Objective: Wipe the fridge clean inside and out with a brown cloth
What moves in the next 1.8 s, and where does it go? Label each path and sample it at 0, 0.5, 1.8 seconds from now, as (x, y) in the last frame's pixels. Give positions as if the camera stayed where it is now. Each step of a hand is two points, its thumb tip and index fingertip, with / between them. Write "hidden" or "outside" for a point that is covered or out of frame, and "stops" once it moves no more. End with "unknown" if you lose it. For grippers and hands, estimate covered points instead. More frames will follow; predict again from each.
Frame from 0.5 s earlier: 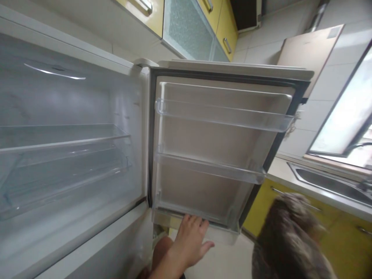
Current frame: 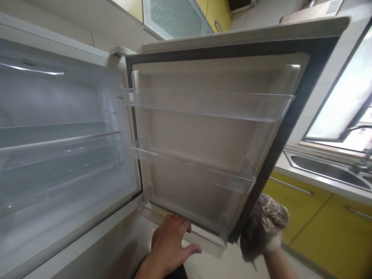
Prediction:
upper fridge door with clear racks: (209, 143) (201, 151) (190, 131)
left hand: (201, 252)/(194, 230) (207, 275)/(218, 256) outside/(200, 278)

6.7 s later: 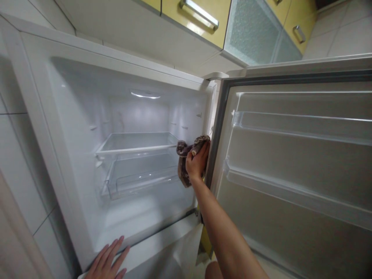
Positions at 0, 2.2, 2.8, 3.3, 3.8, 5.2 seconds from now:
brown patterned cloth: (189, 158) (126, 199) (173, 189) (152, 194) (127, 199) (154, 193)
left hand: (123, 267)/(130, 247) (120, 270)/(127, 245) outside/(129, 245) outside/(130, 245) outside/(129, 245) (110, 258)/(127, 244)
right hand: (192, 151)/(206, 141) (109, 202)/(115, 196) (158, 192)/(163, 188) unknown

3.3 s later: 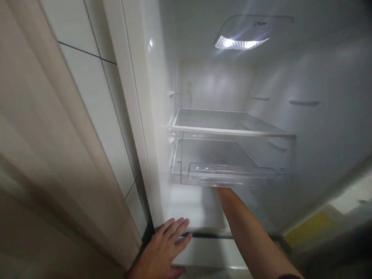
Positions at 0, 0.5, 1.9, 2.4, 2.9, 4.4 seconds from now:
brown patterned cloth: (214, 187) (189, 182) (218, 188) (203, 185) (189, 183) hidden
left hand: (182, 271)/(192, 236) (180, 264)/(191, 236) (173, 235)/(190, 233) (180, 249)/(191, 234) (181, 260)/(190, 234) (183, 268)/(188, 235)

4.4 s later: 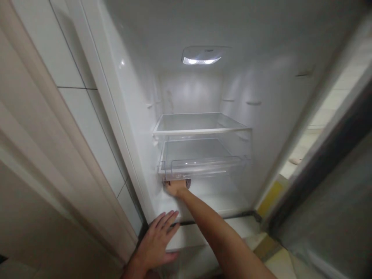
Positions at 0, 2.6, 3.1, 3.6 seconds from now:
left hand: (177, 254)/(179, 225) (174, 235)/(179, 226) (176, 235)/(179, 223) (177, 254)/(178, 226)

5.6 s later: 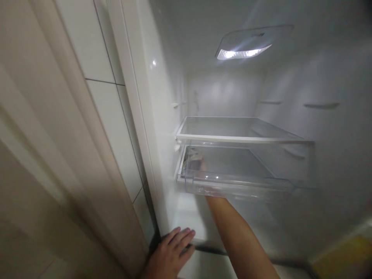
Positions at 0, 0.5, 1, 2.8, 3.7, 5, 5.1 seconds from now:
brown patterned cloth: hidden hidden (223, 192) (206, 217) (222, 201) (210, 220) (210, 226)
left hand: (188, 276)/(194, 247) outside/(194, 246) outside/(194, 247) outside/(193, 248) outside/(192, 248) outside/(202, 265) outside/(203, 266)

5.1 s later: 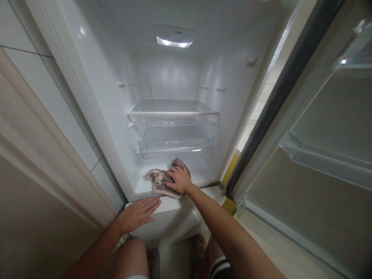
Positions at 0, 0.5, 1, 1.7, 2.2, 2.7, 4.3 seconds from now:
brown patterned cloth: (167, 180) (161, 171) (156, 164) (195, 166) (178, 166) (160, 165) (155, 169)

